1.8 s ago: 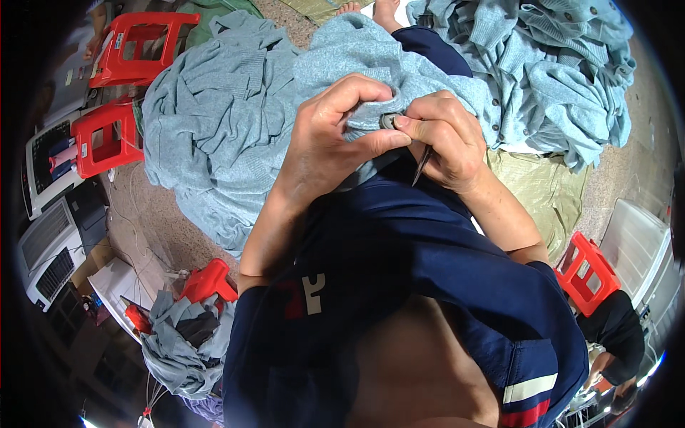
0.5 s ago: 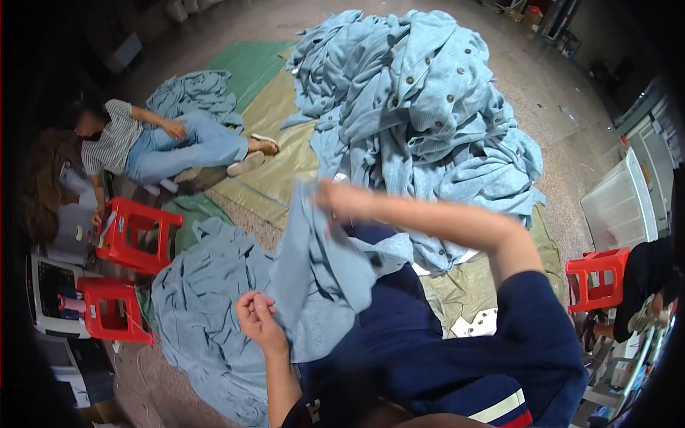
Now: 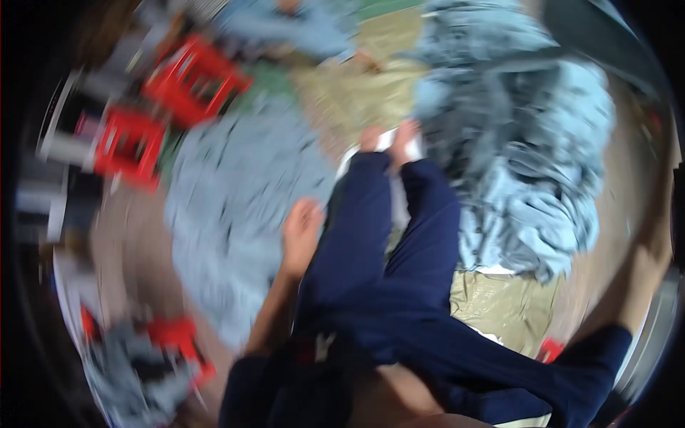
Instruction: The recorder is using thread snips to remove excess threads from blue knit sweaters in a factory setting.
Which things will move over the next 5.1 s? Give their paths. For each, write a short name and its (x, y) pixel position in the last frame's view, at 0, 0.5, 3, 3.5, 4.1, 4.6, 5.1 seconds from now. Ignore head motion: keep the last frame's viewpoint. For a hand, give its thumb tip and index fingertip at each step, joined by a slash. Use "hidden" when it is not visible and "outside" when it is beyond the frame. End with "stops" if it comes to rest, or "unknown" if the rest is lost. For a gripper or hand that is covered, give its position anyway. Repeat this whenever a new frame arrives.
light blue knit cardigan: hidden (262, 175) (439, 185) (452, 180) (410, 159) (408, 229) (411, 218)
black thread snips: hidden hidden (587, 173) (611, 138) hidden hidden hidden
left hand: (334, 194)/(334, 189) (283, 188)/(260, 178) unknown

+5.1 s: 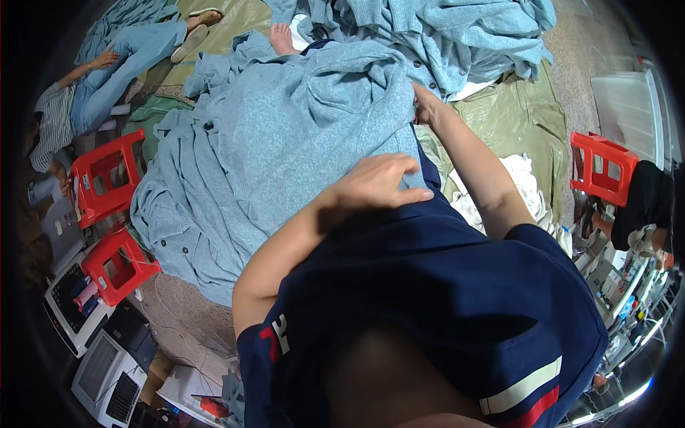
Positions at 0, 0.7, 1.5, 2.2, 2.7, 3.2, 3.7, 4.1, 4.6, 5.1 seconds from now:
light blue knit cardigan: (321, 123) (303, 115) (287, 135) (286, 135) (316, 128) (312, 124) (300, 134) (304, 138) (334, 110) (324, 116)
black thread snips: hidden hidden hidden hidden hidden hidden (414, 89) (454, 82) (500, 78) (544, 103)
left hand: (413, 189)/(410, 173) (335, 197)/(352, 155) (265, 205)/(266, 197) (233, 229)/(232, 212) (272, 214)/(273, 206) (265, 219)/(260, 204) (279, 227)/(269, 205) (387, 226)/(396, 200) (248, 135)/(222, 145) (282, 252)/(287, 233)
right hand: (399, 79)/(394, 97) (350, 30)/(347, 26) (345, 35)/(343, 35) (358, 42)/(378, 42) (413, 85)/(407, 88) (408, 82)/(403, 80) (387, 91)/(408, 96) (408, 95)/(409, 88) (486, 71)/(483, 66) (546, 90)/(539, 83)

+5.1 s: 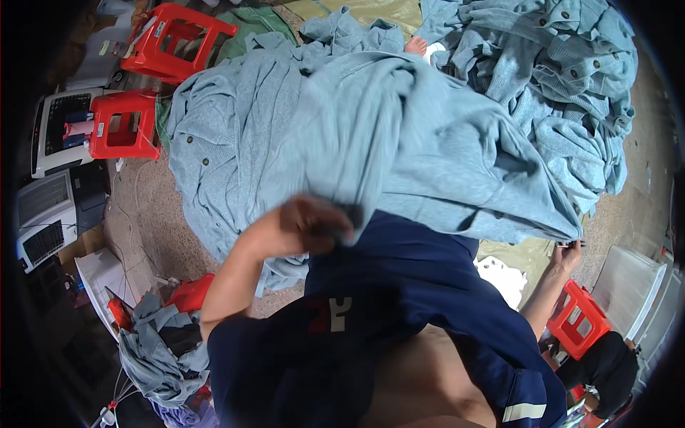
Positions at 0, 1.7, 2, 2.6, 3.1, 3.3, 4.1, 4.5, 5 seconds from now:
light blue knit cardigan: (417, 144) (407, 138) (416, 131) (415, 131) (422, 137) (418, 141) (416, 136) (416, 132) (414, 121)
black thread snips: (567, 244) (443, 194) (420, 200) (410, 207) (413, 210) (408, 192) (423, 228) (416, 216) (417, 180)
left hand: (327, 229)/(345, 217) (336, 146)/(331, 145) (378, 152)/(380, 145) (392, 202)/(396, 187) (383, 195)/(380, 190) (368, 183)/(362, 177) (391, 176)/(392, 167) (393, 193)/(395, 164) (395, 179)/(387, 155)
right hand: (575, 235)/(573, 227) (427, 183)/(422, 173) (407, 179)/(404, 170) (400, 192)/(405, 176) (403, 196)/(416, 193) (415, 195)/(416, 180) (406, 198)/(405, 189) (402, 185)/(406, 182) (406, 171)/(405, 160)

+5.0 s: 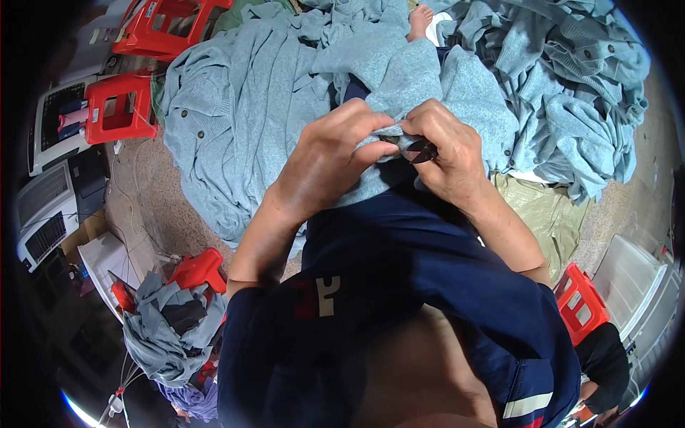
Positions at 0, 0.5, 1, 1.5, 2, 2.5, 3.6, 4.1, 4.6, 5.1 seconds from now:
light blue knit cardigan: (417, 86) (419, 85) (423, 86) (419, 90) (420, 120) (424, 94) (426, 93) (402, 118) (396, 110) (393, 108)
black thread snips: (420, 151) (420, 143) (433, 146) (435, 140) (491, 136) (436, 201) (411, 146) (453, 173) (420, 128) (428, 154)
left hand: (395, 149)/(386, 123) (395, 153)/(393, 126) (395, 148)/(384, 128) (387, 131)/(370, 126) (305, 152)/(293, 145) (397, 139)/(402, 127) (392, 128)/(385, 126) (304, 130)/(296, 125) (282, 78)/(278, 77) (296, 120)/(301, 110)
right hand: (408, 141)/(407, 128) (407, 145)/(408, 125) (415, 145)/(417, 134) (426, 129)/(429, 121) (479, 141)/(478, 125) (422, 166)/(423, 155) (407, 138)/(415, 132) (444, 164)/(446, 158) (405, 135)/(425, 113) (479, 136)/(483, 125)

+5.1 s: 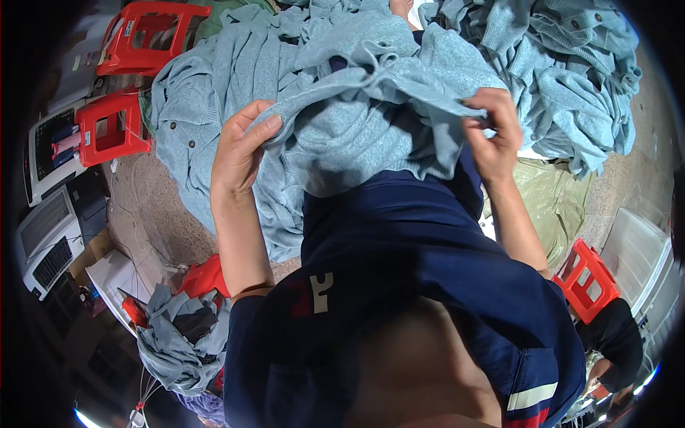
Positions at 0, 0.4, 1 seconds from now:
light blue knit cardigan: (375, 96) (402, 78) (398, 77)
black thread snips: (416, 140) (425, 177) (409, 139)
left hand: (278, 120)/(283, 109) (383, 110)/(387, 102) (379, 146)/(366, 125)
right hand: (468, 115)/(471, 104) (405, 140)/(406, 130) (381, 135)/(392, 120)

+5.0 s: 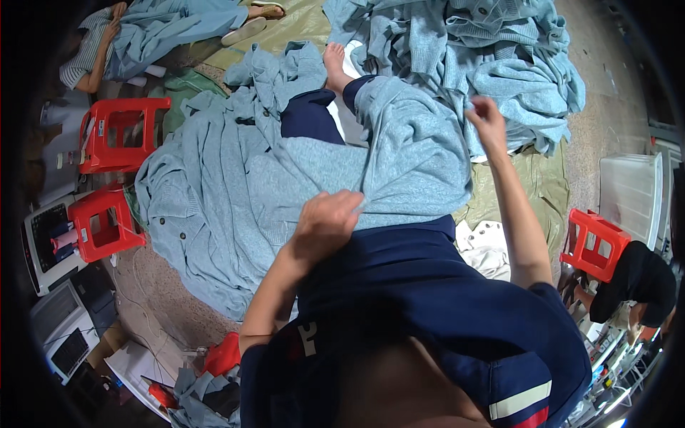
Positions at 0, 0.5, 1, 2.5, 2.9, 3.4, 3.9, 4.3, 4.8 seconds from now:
light blue knit cardigan: (385, 160) (351, 180) (334, 164) (346, 161) (340, 155) (333, 159) (338, 152) (341, 165) (337, 157)
black thread snips: hidden hidden hidden (363, 237) (344, 207) (365, 168) (357, 190) (365, 215) (359, 240)
left hand: (355, 212)/(358, 202) (204, 250)/(186, 241) (132, 179)/(123, 168) (304, 184)/(310, 187) (304, 228)/(298, 220) (271, 222)/(270, 218) (308, 198)/(305, 193) (255, 210)/(247, 203) (289, 198)/(290, 186)
right hand: (465, 112)/(470, 102) (391, 76)/(385, 65) unknown

